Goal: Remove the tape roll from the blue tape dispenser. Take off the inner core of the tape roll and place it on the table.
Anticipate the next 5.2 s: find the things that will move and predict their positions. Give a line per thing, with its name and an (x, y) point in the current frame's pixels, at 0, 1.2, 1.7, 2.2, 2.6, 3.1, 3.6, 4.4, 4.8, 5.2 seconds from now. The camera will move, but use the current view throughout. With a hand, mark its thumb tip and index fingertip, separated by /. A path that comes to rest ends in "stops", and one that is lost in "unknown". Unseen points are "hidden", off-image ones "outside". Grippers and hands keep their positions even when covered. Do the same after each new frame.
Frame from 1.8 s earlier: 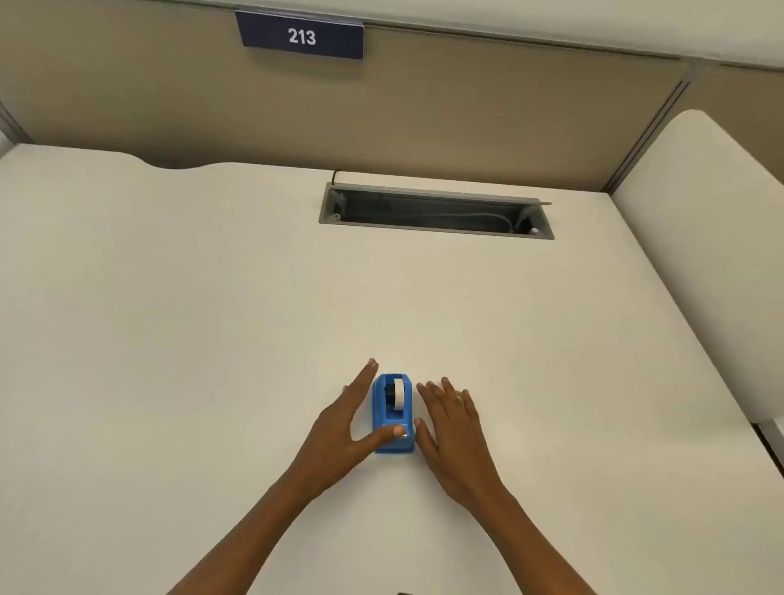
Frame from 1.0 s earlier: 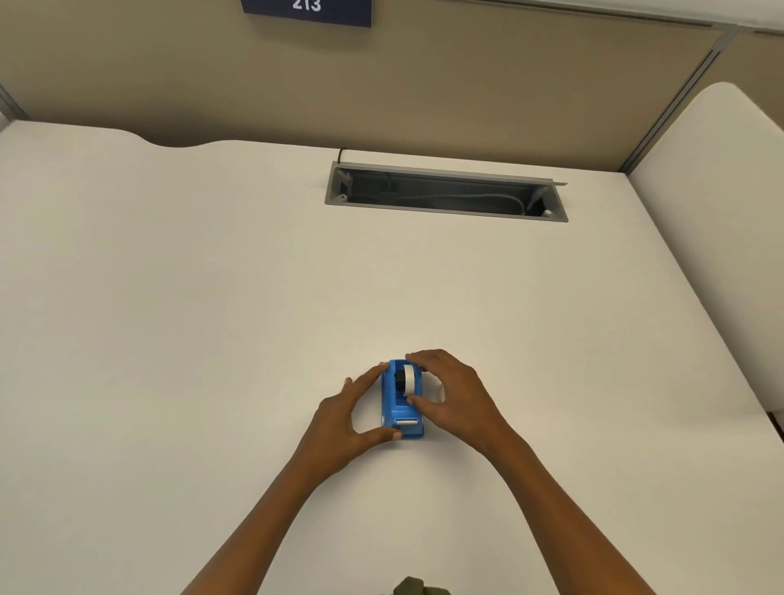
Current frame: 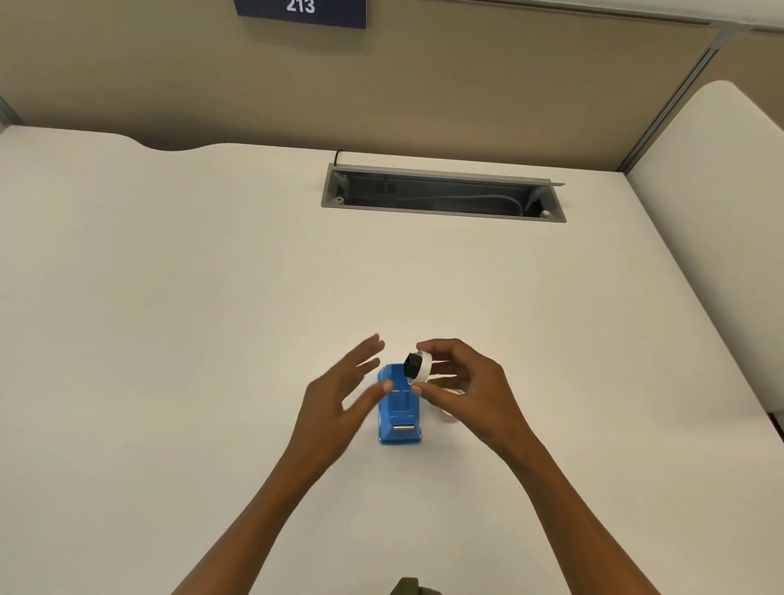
small white tape roll: (424, 367) (428, 383) (422, 374) (428, 338) (404, 310) (386, 305) (385, 306) (391, 318) stops
black inner core: (413, 366) (415, 380) (407, 379) (401, 385) (390, 379) (385, 375) (380, 371) (398, 389) (405, 396) (409, 397)
left hand: (391, 386)/(380, 337) (412, 383)/(415, 362) (398, 379)/(404, 361) (394, 386)/(397, 368) (385, 381)/(387, 365) (381, 379)/(384, 366) (376, 376)/(379, 366) (393, 395)/(393, 381) (399, 403)/(398, 387) (401, 404)/(402, 387)
right hand: (413, 387)/(418, 347) (430, 374)/(418, 362) (423, 387)/(419, 350) (427, 354)/(435, 324) (399, 328)/(410, 299) (383, 328)/(393, 301) (382, 329)/(392, 303) (437, 362)/(446, 338) (436, 425)/(446, 384) (442, 417)/(453, 377)

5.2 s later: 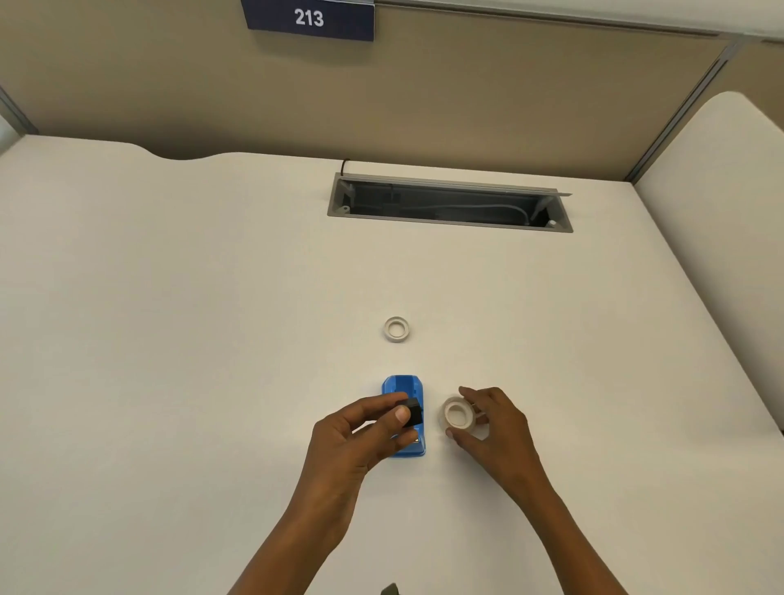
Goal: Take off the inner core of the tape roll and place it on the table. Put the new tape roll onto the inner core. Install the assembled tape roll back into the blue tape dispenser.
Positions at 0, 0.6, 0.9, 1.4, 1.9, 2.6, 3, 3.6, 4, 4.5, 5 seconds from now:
black inner core: (413, 412) (425, 355) (428, 340) (431, 317) (426, 288) (433, 293) (421, 297) (410, 363) (400, 386) stops
full clear tape roll: (458, 415) (444, 353) (442, 335) (452, 312) (446, 285) (448, 289) (433, 300) (419, 363) (407, 386) stops
left hand: (405, 418)/(406, 400) (417, 360)/(418, 339) (419, 347)/(420, 323) (421, 327)/(421, 296) (414, 296)/(417, 270) (427, 302)/(428, 272) (419, 309)/(418, 279) (402, 380)/(407, 348) (394, 403)/(397, 370) (394, 407)/(395, 374) (400, 410)/(395, 372)
right hand: (447, 430)/(457, 388) (446, 371)/(446, 329) (445, 357)/(444, 308) (460, 335)/(453, 282) (453, 307)/(455, 245) (455, 313)/(453, 252) (437, 325)/(434, 267) (415, 381)/(415, 335) (405, 399)/(404, 361) (404, 401)/(405, 365) (404, 404)/(402, 368)

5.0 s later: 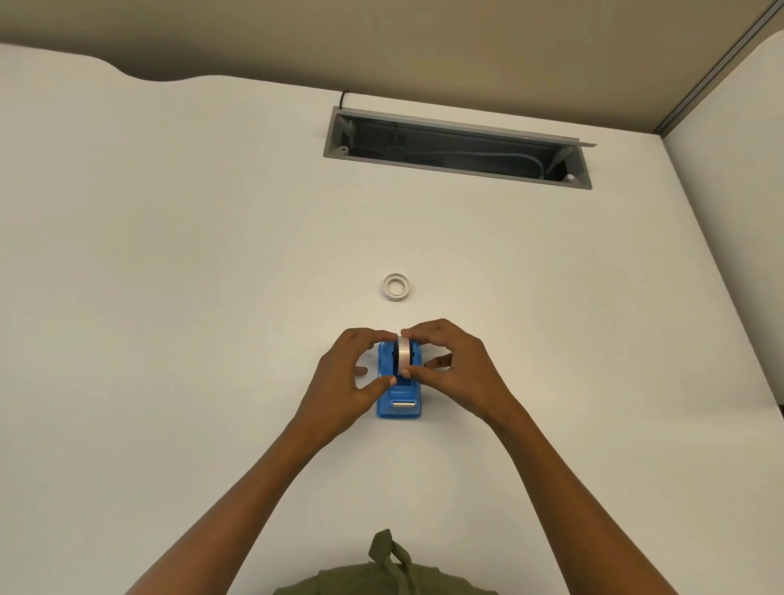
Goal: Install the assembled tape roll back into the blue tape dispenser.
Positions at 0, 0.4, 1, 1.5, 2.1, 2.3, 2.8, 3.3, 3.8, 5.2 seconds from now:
right hand: (402, 368)/(401, 330) (406, 361)/(411, 330) (407, 366)/(404, 341) (403, 358)/(404, 334) (408, 345)/(405, 337) (409, 339)/(404, 336) (412, 332)/(408, 324) (426, 354)/(411, 338) (403, 356)/(408, 337) (401, 345)/(403, 339)

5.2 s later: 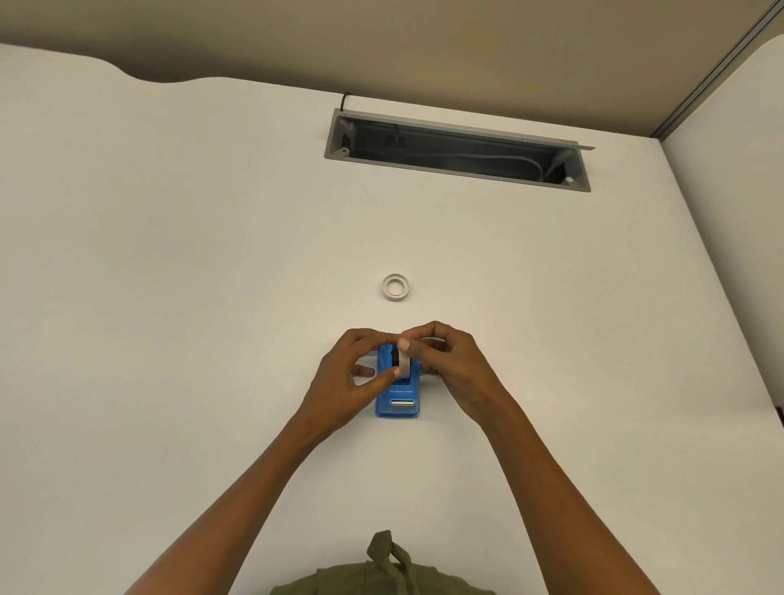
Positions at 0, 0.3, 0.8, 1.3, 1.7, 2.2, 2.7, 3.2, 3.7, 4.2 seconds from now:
right hand: (399, 344)/(402, 338) (399, 354)/(406, 338) (399, 348)/(406, 339) (402, 345)/(407, 338) (400, 348)/(406, 340) (412, 335)/(407, 333) (401, 366)/(403, 337) (404, 357)/(406, 338) (406, 346)/(404, 338) (399, 357)/(403, 337)

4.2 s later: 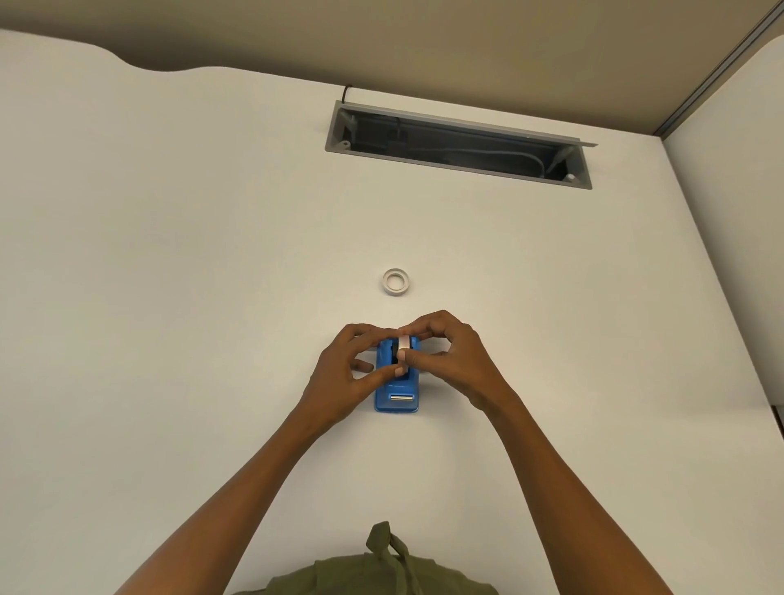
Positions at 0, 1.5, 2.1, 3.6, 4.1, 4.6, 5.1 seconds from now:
left hand: (401, 363)/(396, 330) (407, 417)/(395, 323) (408, 405)/(394, 317) (403, 399)/(389, 317) (405, 401)/(392, 318) (393, 397)/(383, 319) (378, 378)/(382, 316)
right hand: (399, 352)/(403, 331) (409, 346)/(409, 343) (417, 359)/(416, 356) (411, 397)/(412, 390) (412, 407)/(415, 396) (412, 398)/(429, 350) (413, 392)/(420, 356)

